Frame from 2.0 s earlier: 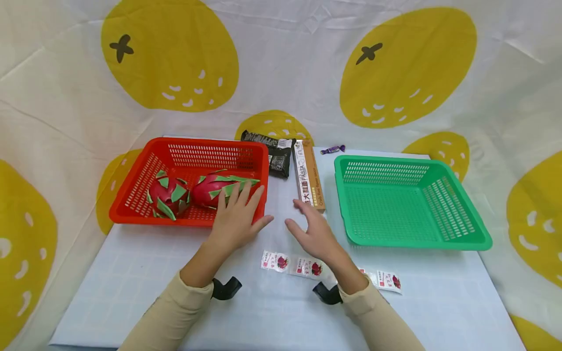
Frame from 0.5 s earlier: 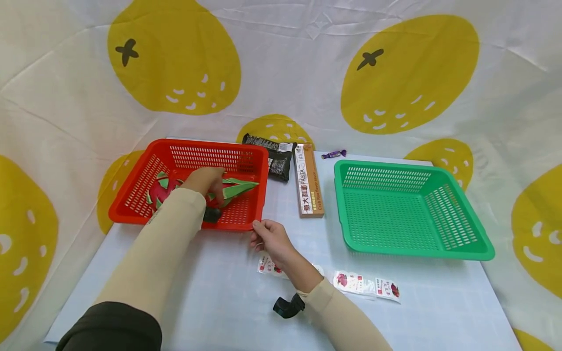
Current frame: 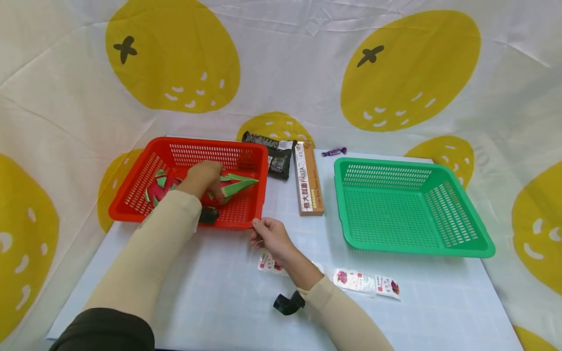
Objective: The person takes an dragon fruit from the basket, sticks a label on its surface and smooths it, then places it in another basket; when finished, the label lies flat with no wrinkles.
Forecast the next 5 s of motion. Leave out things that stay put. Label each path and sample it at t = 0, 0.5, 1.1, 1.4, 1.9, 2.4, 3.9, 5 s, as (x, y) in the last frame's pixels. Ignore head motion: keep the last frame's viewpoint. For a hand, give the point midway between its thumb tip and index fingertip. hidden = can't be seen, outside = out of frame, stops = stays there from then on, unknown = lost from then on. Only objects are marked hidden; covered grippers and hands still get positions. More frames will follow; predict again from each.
pink dragon fruit with green leaves: (220, 188) (227, 163) (282, 197) (290, 214) (289, 230) (293, 220) (288, 222) (288, 222)
white backing strip of labels: (330, 277) (330, 277) (330, 277) (329, 274) (329, 274) (329, 276) (314, 270) (310, 269)
white dragon fruit sticker label: (304, 270) (304, 270) (304, 270) (304, 270) (303, 273) (305, 275) (302, 266) (339, 261)
white dragon fruit sticker label: (270, 263) (270, 263) (270, 263) (270, 263) (270, 263) (270, 263) (278, 279) (263, 286)
left hand: (218, 189) (232, 159) (285, 190) (296, 205) (293, 224) (297, 221) (297, 276) (283, 275)
right hand: (250, 227) (250, 227) (284, 261) (302, 275) (304, 278) (303, 279) (300, 275) (333, 268)

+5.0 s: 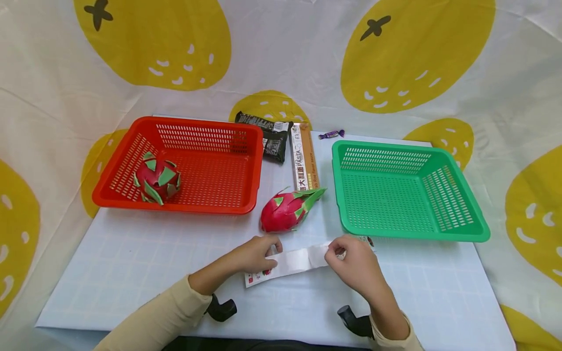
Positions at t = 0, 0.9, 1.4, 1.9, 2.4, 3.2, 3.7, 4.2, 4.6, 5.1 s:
white backing strip of labels: (307, 258) (306, 247) stops
white dragon fruit sticker label: (338, 252) (290, 233) (284, 238) (277, 224) (277, 222) (277, 220) stops
white dragon fruit sticker label: (259, 276) hidden hidden (255, 257) stops
left hand: (279, 263) (292, 250) (283, 253) (271, 234) (271, 233) (266, 231) (265, 231) (268, 230) (265, 233) (263, 233)
right hand: (330, 257) (287, 255) (291, 228) (286, 218) (286, 215) (284, 208) (288, 203) (289, 201) (287, 204) (276, 214)

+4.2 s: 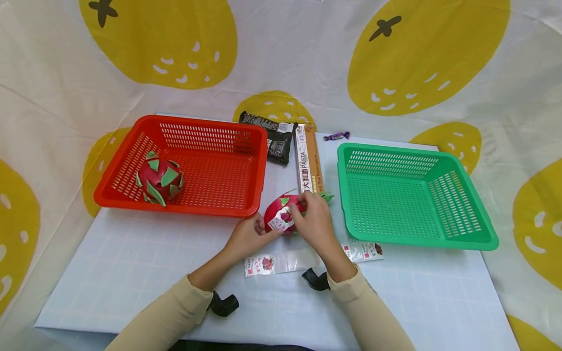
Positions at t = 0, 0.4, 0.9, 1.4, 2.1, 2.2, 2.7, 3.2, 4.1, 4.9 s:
pink dragon fruit with green leaves: (285, 213) (285, 213) (284, 214) (292, 206) (381, 171) (392, 166) (394, 161) (370, 178) (363, 188) (366, 189)
white dragon fruit sticker label: (282, 220) (282, 220) (281, 219) (296, 215) (396, 181) (411, 173) (411, 148) (374, 158) (359, 171) (363, 173)
left hand: (272, 233) (268, 236) (266, 237) (267, 238) (325, 232) (334, 232) (350, 227) (351, 228) (350, 227) (304, 240)
right hand: (293, 204) (291, 207) (279, 217) (291, 209) (383, 170) (397, 161) (404, 152) (371, 171) (361, 182) (280, 203)

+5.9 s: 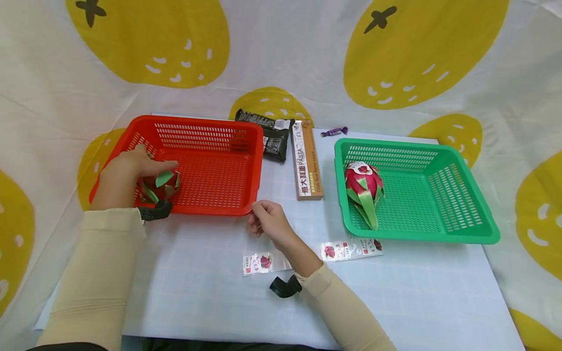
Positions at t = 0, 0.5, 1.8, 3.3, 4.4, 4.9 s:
pink dragon fruit with green leaves: (158, 180) (157, 179) (217, 131) (293, 210) stops
white backing strip of labels: (317, 254) (317, 254) (317, 254) (315, 284) (326, 258) (334, 258)
white dragon fruit sticker label: (258, 263) (258, 263) (258, 263) (258, 263) (284, 253) (286, 251)
left hand: (153, 155) (154, 161) (205, 117) (301, 210) (267, 251) (276, 252)
right hand: (249, 212) (249, 211) (251, 215) (300, 291) (324, 267) (293, 261)

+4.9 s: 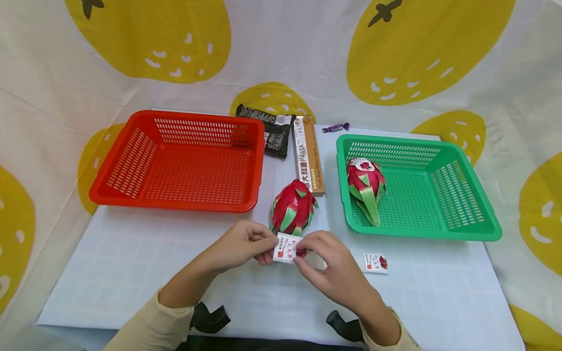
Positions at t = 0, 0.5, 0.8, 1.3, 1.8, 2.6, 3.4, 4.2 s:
white backing strip of labels: (338, 256) (343, 260) (342, 258) (337, 254) (333, 251) (311, 266) stops
white dragon fruit sticker label: (288, 249) (283, 251) (286, 251) (285, 253) (288, 252) (323, 245) (290, 220) (290, 179)
left hand: (277, 249) (282, 254) (285, 258) (284, 258) (286, 258) (251, 278) (276, 221) (272, 177)
right hand: (295, 258) (279, 266) (282, 265) (281, 269) (286, 265) (327, 252) (297, 239) (304, 177)

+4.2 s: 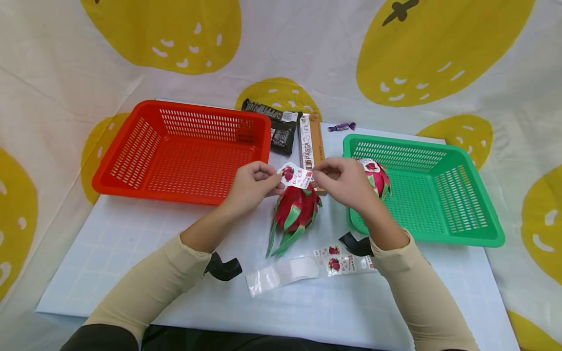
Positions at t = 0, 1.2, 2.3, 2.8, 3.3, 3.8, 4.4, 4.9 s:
white dragon fruit sticker label: (296, 176) (290, 190) (291, 193) stops
left hand: (278, 174) (287, 201) (287, 207) (287, 199) (284, 197) (286, 198) (284, 197) (281, 197)
right hand: (311, 176) (286, 171) (289, 174) (289, 183) (291, 186) (292, 180) (300, 177) (298, 179)

